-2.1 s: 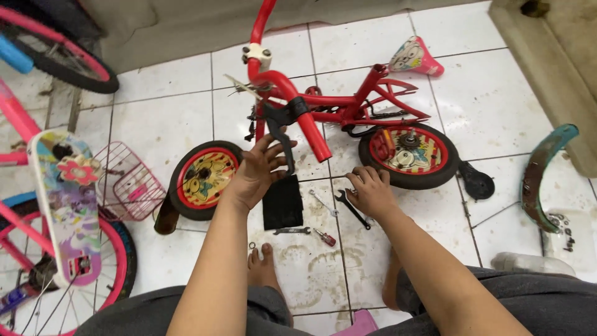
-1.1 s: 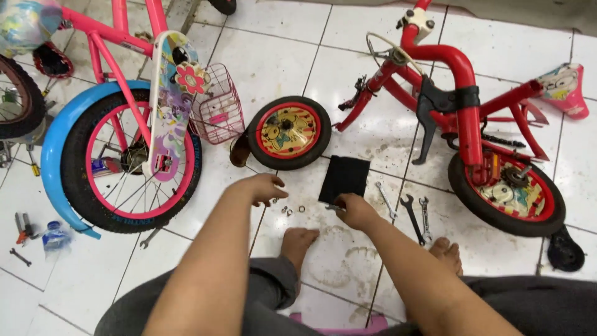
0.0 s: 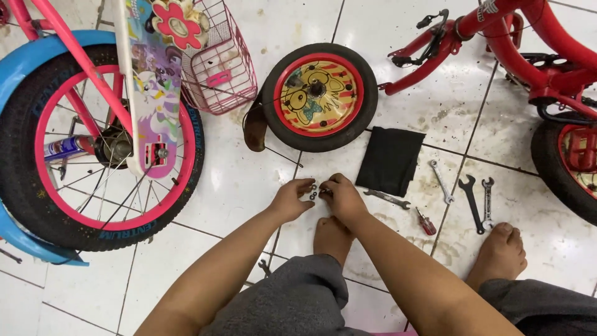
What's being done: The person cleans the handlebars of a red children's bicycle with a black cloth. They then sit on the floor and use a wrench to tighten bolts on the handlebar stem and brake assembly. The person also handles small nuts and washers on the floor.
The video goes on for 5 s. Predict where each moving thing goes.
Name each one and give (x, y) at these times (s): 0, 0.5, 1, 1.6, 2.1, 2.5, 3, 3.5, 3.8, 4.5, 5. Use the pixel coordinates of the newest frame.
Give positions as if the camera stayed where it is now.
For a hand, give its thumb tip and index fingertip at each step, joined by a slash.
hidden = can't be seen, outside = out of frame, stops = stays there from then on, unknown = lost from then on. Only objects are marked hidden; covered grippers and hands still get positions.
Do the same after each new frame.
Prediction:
long dark wrench: (265, 268) (265, 268) (260, 262) (255, 256) (300, 186) (305, 181) (305, 181) (313, 189) (310, 194) (319, 189) (319, 189)
short dark wrench: hidden hidden hidden (252, 260) (281, 197) (280, 197) (280, 197) (273, 199) (276, 199) (267, 218) (267, 218)
small nuts and washers: (313, 191) (315, 186) (319, 179) (324, 170) (325, 174) (324, 169) (326, 166) (340, 166) (341, 162) (346, 159) (345, 157)
left hand: (312, 204)/(312, 180) (285, 217)/(293, 205) (268, 256)/(261, 245) (250, 259)/(250, 245) (283, 199)/(279, 189) (278, 233)/(276, 204) (272, 236)/(260, 194) (304, 202)/(313, 188) (308, 203)/(307, 191) (329, 173)/(337, 155) (330, 163)/(331, 152)
right hand: (322, 196)/(321, 190) (312, 200)/(302, 180) (328, 193)/(313, 179) (327, 179)/(322, 167) (328, 179)/(323, 166) (330, 179)/(321, 167) (330, 177)/(322, 166) (345, 173)/(343, 156) (356, 172)/(354, 155) (351, 161)/(351, 153) (352, 166)/(349, 147)

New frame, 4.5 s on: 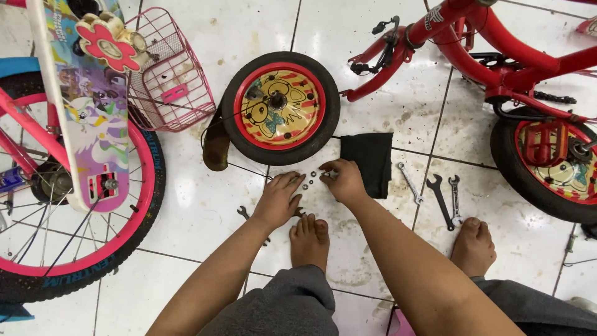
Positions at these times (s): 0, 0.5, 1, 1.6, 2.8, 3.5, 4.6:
black cloth: (368, 162) (368, 162) (368, 162) (368, 162) (368, 162) (368, 162) (351, 174)
small nuts and washers: (317, 177) (313, 173) (313, 174) (325, 309) stops
left hand: (299, 195)/(306, 176) (300, 184)/(300, 171) (297, 180)/(299, 177) (303, 185)/(301, 175) (304, 190)/(306, 183) (276, 255)/(266, 230) (355, 233)/(361, 192)
right hand: (322, 178)/(321, 170) (323, 184)/(318, 165) (330, 187)/(322, 161) (331, 188)/(323, 163) (323, 178)/(324, 175) (443, 256)/(439, 242) (412, 223)/(411, 215)

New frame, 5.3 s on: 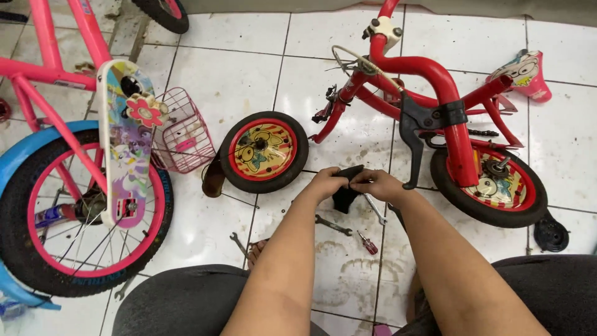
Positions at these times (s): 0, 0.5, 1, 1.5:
black cloth: (346, 189) (340, 229) (353, 233) (353, 233)
left hand: (349, 184)/(346, 181) (309, 219)/(301, 214) (284, 229)/(287, 221) (289, 203)/(289, 202)
right hand: (351, 187)/(353, 184) (342, 216)/(343, 212) (353, 198)/(356, 194) (338, 170)/(341, 167)

